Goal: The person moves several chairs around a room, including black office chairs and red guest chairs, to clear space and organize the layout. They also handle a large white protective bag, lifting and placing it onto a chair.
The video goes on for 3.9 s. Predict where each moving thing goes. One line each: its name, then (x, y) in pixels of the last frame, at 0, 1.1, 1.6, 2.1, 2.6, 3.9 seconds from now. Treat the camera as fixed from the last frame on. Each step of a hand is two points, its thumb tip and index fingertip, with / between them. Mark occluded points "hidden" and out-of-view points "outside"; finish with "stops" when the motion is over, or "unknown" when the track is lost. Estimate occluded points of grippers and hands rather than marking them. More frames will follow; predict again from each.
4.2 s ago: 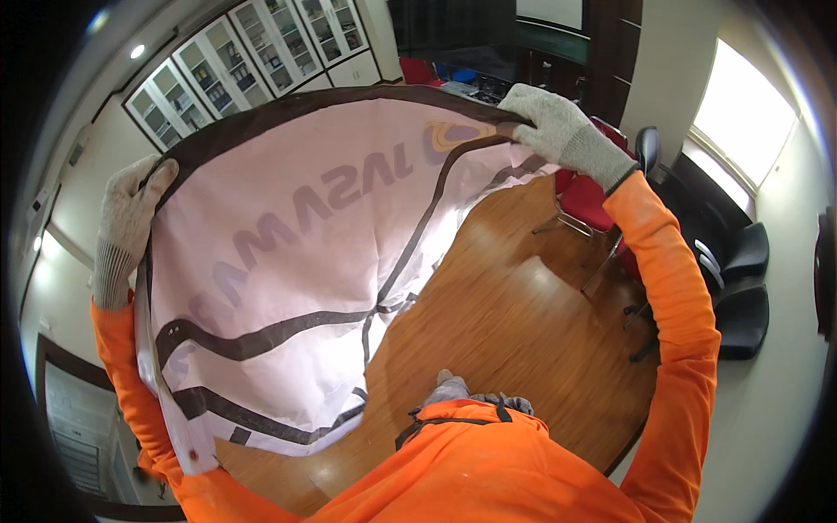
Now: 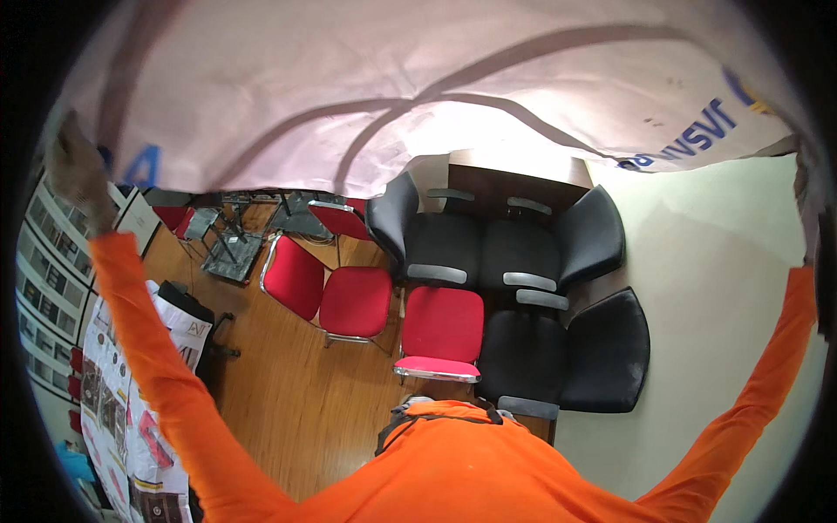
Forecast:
white protective sheet with black tape and blue lettering: (425, 98) (515, 293) (488, 277) (457, 255) (456, 274) (541, 305)
left hand: (73, 120)/(69, 114) (408, 391)/(404, 383) (375, 271)/(360, 264) (382, 213)/(377, 221) (331, 214)/(320, 214) (462, 393)/(460, 363)
right hand: (786, 166)/(783, 161) (638, 340)/(647, 320) (607, 351)/(618, 332) (518, 392)/(532, 384) (532, 395)/(541, 390) (628, 384)/(630, 390)

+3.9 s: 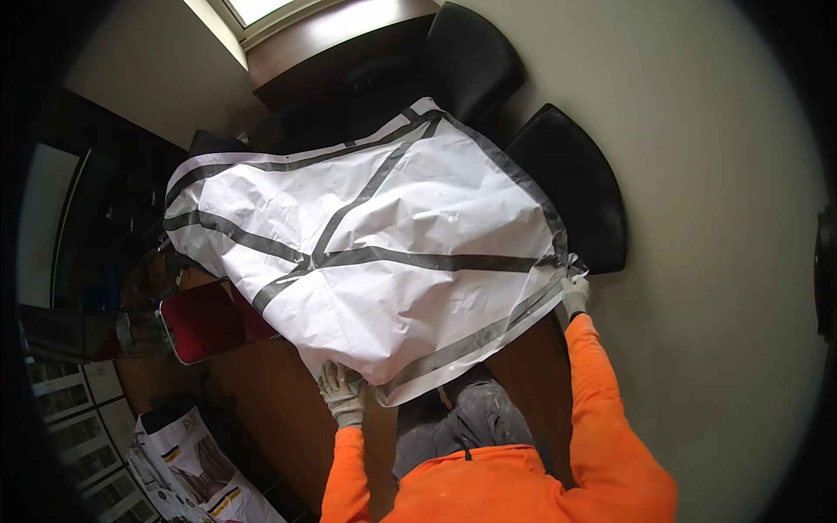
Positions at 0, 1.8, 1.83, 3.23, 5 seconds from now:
white protective sheet with black tape and blue lettering: (386, 255) (110, 463) stops
left hand: (364, 381)/(339, 361) (374, 418)/(346, 412) (376, 422)/(349, 414) outside (172, 459)/(170, 466)
right hand: (561, 275)/(567, 280) (504, 338)/(503, 324) (498, 345)/(497, 332) (311, 455)/(312, 450) (152, 352)/(156, 350)

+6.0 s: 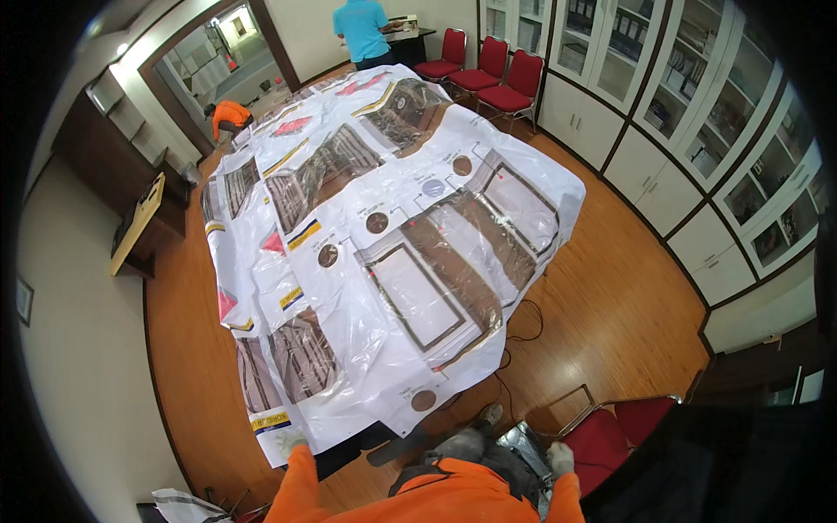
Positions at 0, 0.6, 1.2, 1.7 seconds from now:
left hand: (295, 429)/(284, 431) (537, 275)/(527, 257) (542, 187)/(530, 176) (536, 174)/(520, 172)
right hand: (551, 445)/(547, 448) (640, 329)/(635, 331) (640, 325)/(641, 328) (657, 178)/(656, 180)

